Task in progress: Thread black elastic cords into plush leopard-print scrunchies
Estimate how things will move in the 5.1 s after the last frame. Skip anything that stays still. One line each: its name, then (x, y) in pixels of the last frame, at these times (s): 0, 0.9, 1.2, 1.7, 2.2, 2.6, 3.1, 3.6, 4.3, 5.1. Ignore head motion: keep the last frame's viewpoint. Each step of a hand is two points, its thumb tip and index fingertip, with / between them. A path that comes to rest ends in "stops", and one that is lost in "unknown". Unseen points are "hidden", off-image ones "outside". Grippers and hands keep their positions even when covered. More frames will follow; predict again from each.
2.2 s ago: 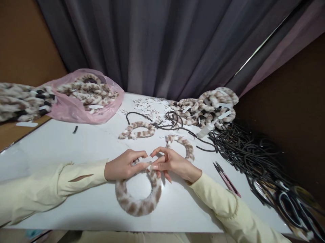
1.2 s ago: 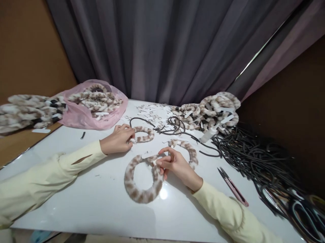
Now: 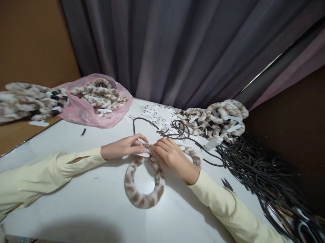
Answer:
small leopard-print plush ring: (147, 148) (150, 149) (155, 153) (147, 165) (147, 171) (148, 169) (144, 160) (146, 163) (150, 177) (153, 180)
left hand: (147, 149)/(149, 145) (141, 157)/(151, 156) (146, 140)/(146, 147) (150, 152)/(149, 148) (148, 161)/(152, 155) (146, 155)/(144, 162) (145, 145)/(138, 153) (146, 148)/(140, 155) (149, 160)/(146, 164) (146, 169)/(148, 170)
right hand: (155, 152)/(151, 151) (155, 151)/(156, 158) (161, 137)/(162, 136) (157, 153)/(154, 147) (156, 153)/(154, 160) (162, 152)/(157, 160) (158, 156)/(152, 162) (162, 150)/(161, 158) (160, 156)/(157, 160) (152, 161)/(155, 160)

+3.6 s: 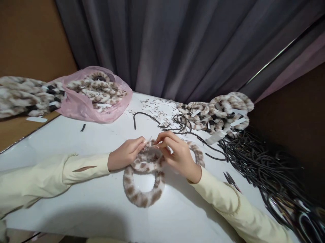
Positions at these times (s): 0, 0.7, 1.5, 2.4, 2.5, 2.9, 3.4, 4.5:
large leopard-print plush ring: (144, 182) (144, 182) (144, 182) (144, 182) (144, 182) (144, 179) (148, 176) (149, 174)
small leopard-print plush ring: (147, 158) (151, 172) (155, 175) (152, 173) (152, 173) (150, 167) (149, 161) (151, 159)
left hand: (147, 143)/(141, 151) (151, 155)/(148, 159) (147, 164)/(149, 165) (146, 162)/(149, 163) (146, 163)/(149, 163) (150, 152)/(149, 155) (153, 146)/(144, 152) (153, 145)/(148, 152)
right hand: (164, 145)/(163, 153) (161, 150)/(159, 155) (153, 156)/(156, 155) (161, 163)/(154, 167) (161, 163)/(155, 168) (154, 160)/(154, 157) (154, 149)/(151, 149) unknown

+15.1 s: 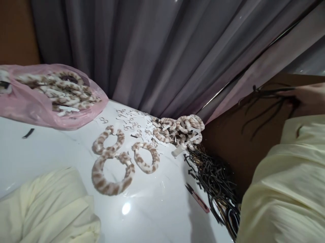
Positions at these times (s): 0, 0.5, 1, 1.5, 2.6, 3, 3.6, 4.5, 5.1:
large leopard-print plush ring: (113, 173) (113, 173) (113, 173) (113, 173) (108, 176) (105, 175) (116, 161) (121, 173) (123, 177)
bunch of black elastic cords: hidden (167, 87) (135, 125) stops
single black elastic cord: hidden hidden hidden hidden (164, 176) (162, 182) (151, 153) (160, 178) (156, 181)

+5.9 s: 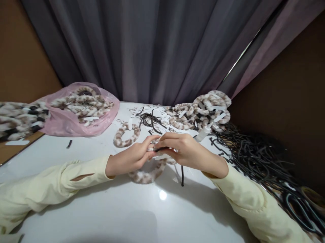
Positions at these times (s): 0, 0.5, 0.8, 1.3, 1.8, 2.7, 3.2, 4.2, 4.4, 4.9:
large leopard-print plush ring: (147, 165) (149, 164) (150, 161) (145, 160) (147, 160) (151, 160) (155, 168) (152, 169) (151, 169) (150, 166)
single black elastic cord: (182, 169) (180, 164) (177, 165) (169, 163) (152, 149) (152, 153) (165, 154) (155, 147) (154, 147) (150, 138)
left hand: (156, 151)/(161, 138) (154, 153)/(163, 134) (150, 153)/(160, 136) (153, 143)/(149, 145) (152, 141)/(149, 141) (150, 149)/(151, 149) (150, 158)/(156, 155) (154, 150)/(151, 150) (154, 149)/(150, 152) (154, 142)/(147, 148)
right hand: (160, 150)/(155, 151) (164, 146)/(160, 147) (162, 144)/(154, 145) (170, 136)/(159, 135) (151, 155)/(145, 153) (163, 160)/(164, 167) (159, 143)/(160, 149) (155, 152)/(152, 146) (153, 151)/(152, 147) (160, 152)/(149, 136)

